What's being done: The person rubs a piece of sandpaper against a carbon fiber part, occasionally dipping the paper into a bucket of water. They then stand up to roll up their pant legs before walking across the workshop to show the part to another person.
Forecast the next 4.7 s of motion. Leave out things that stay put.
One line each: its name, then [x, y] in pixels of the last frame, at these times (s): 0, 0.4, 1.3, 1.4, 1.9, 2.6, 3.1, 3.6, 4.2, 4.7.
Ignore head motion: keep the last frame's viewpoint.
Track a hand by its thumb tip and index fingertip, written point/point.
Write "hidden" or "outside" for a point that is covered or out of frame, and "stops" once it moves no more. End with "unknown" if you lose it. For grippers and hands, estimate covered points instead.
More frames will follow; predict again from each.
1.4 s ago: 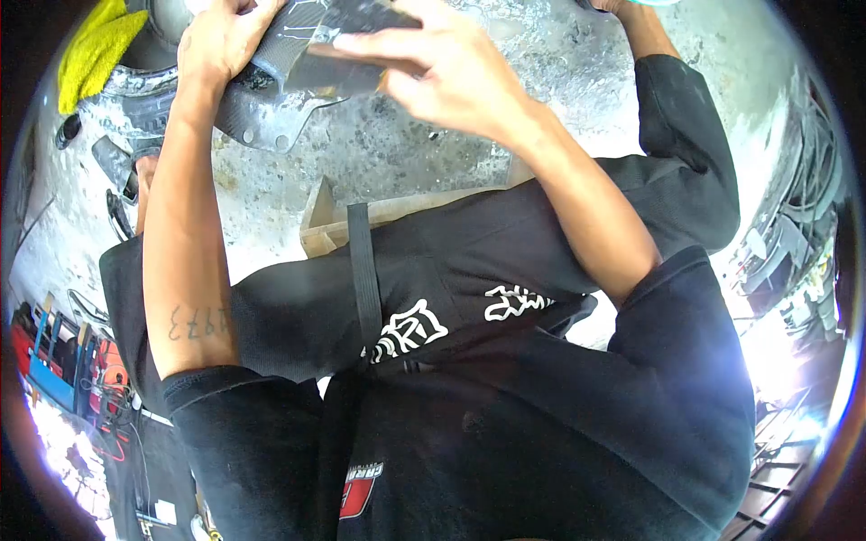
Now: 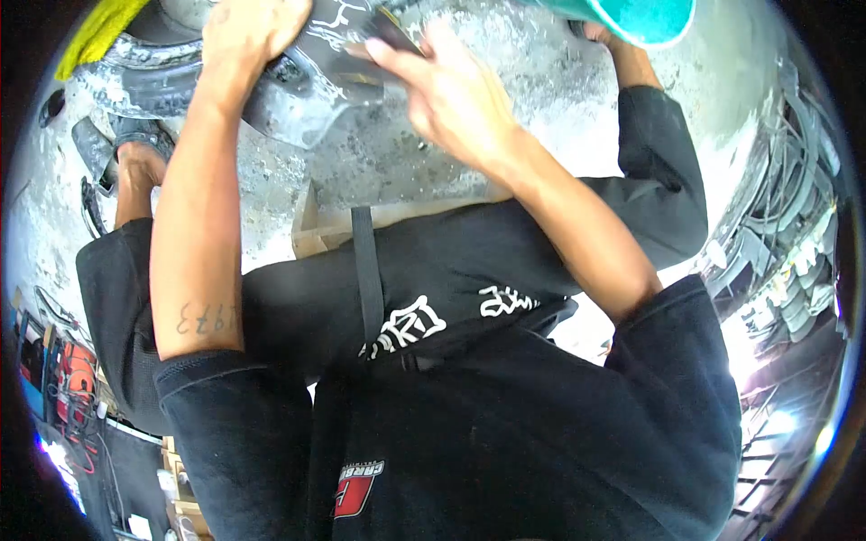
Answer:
black sandpaper wrapped on a sanding block: [379, 51] [363, 44] [357, 39] [397, 55] [364, 32] [421, 116] [522, 93] [574, 64] [549, 43] [499, 63]
flat carbon fiber plate with holes: [311, 78] [310, 81] [294, 80] [301, 71] [290, 79] [313, 85] [311, 123] [276, 144] [281, 39] [314, 21]
left hand: outside outside outside outside outside [369, 7]/[290, 14] [421, 2]/[349, 39] [420, 13]/[355, 72] outside [452, 80]/[433, 48]
right hand: [414, 85]/[374, 51] [400, 78]/[363, 45] [413, 85]/[377, 53] [426, 89]/[387, 57] [419, 68]/[370, 44] [456, 106]/[399, 74] [558, 111]/[547, 56] [586, 90]/[581, 66] [553, 75]/[541, 73] [506, 101]/[483, 79]

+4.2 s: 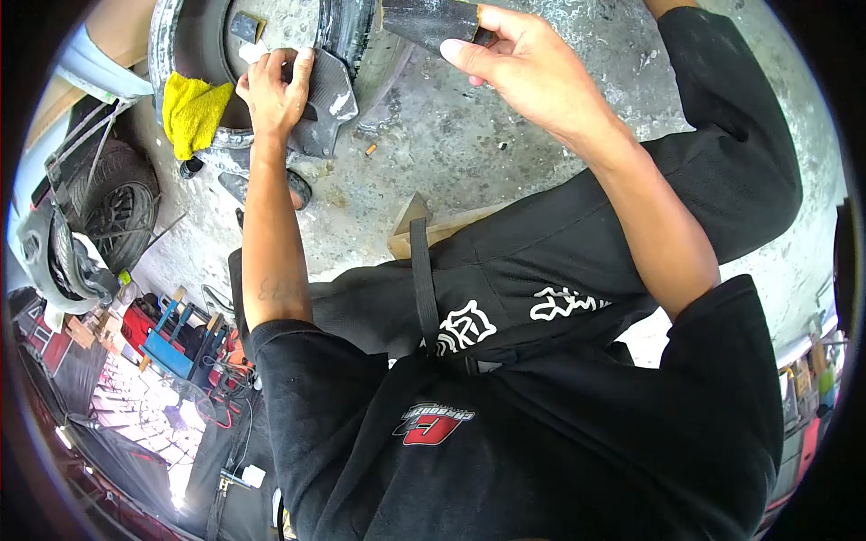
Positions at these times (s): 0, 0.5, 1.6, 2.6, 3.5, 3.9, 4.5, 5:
black sandpaper wrapped on a sanding block: [428, 23] [399, 71] [382, 140] [341, 68] [322, 69] [347, 75] [327, 68] [321, 70]
flat carbon fiber plate with holes: [322, 103] [306, 99] [306, 99] [363, 77] [366, 87] [375, 77] [373, 62] [374, 58]
left hand: [314, 57]/[294, 60] [380, 104]/[370, 83] [339, 142]/[344, 136] [292, 46]/[275, 60] [282, 57]/[288, 71] [285, 55]/[293, 65] [291, 52]/[297, 62] [294, 49]/[299, 59]
right hand: [452, 47]/[455, 50] [413, 101]/[409, 87] [401, 196]/[396, 162] [371, 96]/[347, 89] [358, 94]/[333, 85] [374, 102]/[350, 91] [353, 90]/[342, 81] [347, 88]/[334, 80]

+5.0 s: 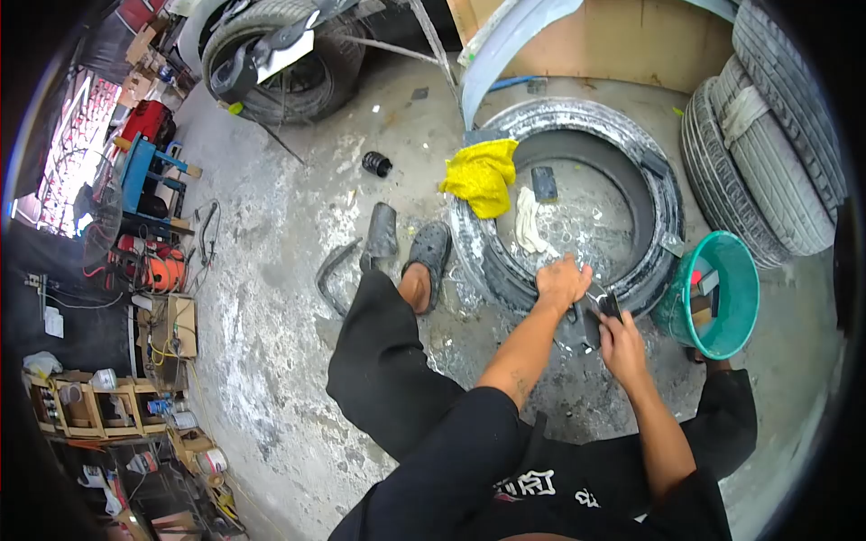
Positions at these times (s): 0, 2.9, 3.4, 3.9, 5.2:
black sandpaper wrapped on a sanding block: [608, 310] hidden [780, 278] [755, 272] [655, 218]
flat carbon fiber plate with holes: [585, 311] hidden [651, 235] [587, 268] [646, 227]

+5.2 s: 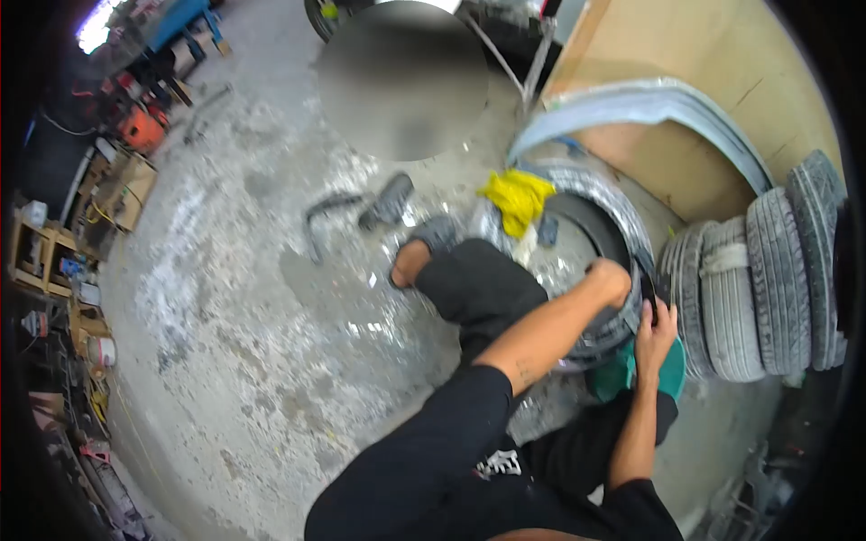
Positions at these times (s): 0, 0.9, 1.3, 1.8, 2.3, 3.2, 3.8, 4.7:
black sandpaper wrapped on a sanding block: [648, 295] [655, 291] [679, 288] [705, 284] [673, 295] [681, 312] stops
flat carbon fiber plate with holes: [628, 300] [593, 296] [628, 290] [675, 306] [627, 305] [659, 277] [664, 282] [663, 290]
left hand: [609, 303]/[610, 296] [623, 321]/[611, 309] [651, 322]/[638, 306] [683, 279]/[688, 275] [676, 290]/[672, 292] [664, 293]/[663, 283] [666, 294]/[666, 285] [664, 299]/[662, 297]
right hand: [649, 303]/[654, 294] [643, 301]/[645, 301] [678, 312]/[677, 307] [699, 292]/[697, 282] [665, 310]/[669, 294] [677, 323]/[673, 313] stops

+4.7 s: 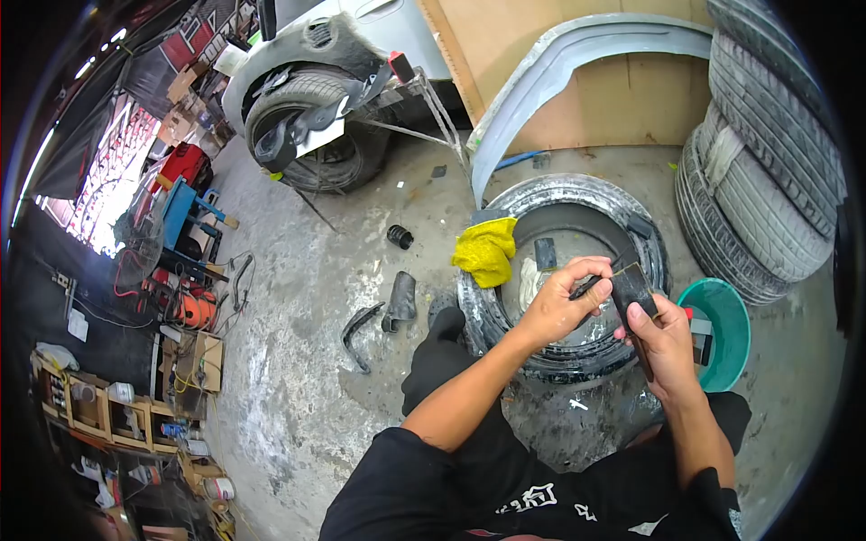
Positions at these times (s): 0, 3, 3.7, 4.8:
black sandpaper wrapped on a sanding block: [632, 291] hidden [666, 305] [613, 333]
flat carbon fiber plate with holes: [605, 275] hidden [601, 340] [544, 361]

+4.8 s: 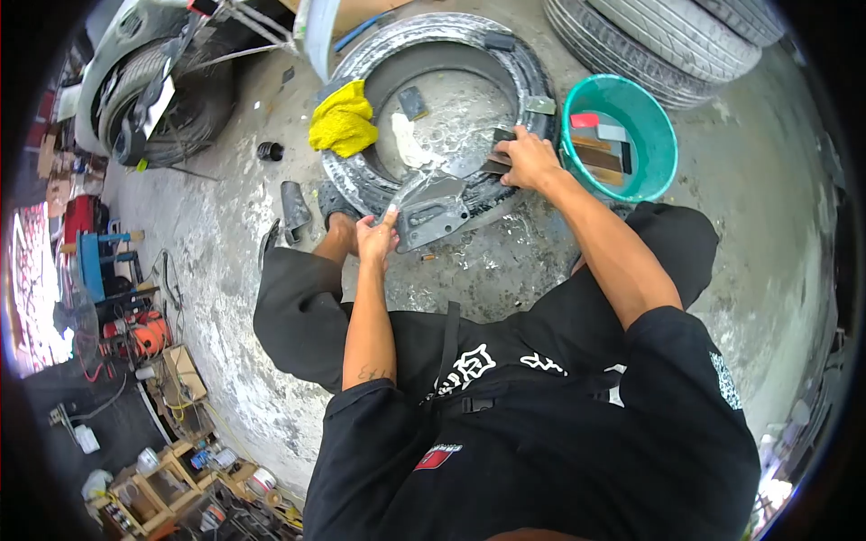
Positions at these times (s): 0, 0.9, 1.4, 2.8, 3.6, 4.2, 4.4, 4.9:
flat carbon fiber plate with holes: [440, 206] [343, 170] hidden hidden hidden hidden hidden hidden
large curved carbon fiber cover: [130, 141] [130, 141] [130, 141] [105, 147] hidden hidden hidden hidden
left hand: [396, 207]/[372, 215] [321, 201]/[308, 179] [281, 478]/[296, 467] [95, 373]/[99, 378] unknown
right hand: [508, 183]/[499, 150] [496, 227]/[477, 209] [582, 106]/[654, 83] [104, 168]/[108, 160] unknown

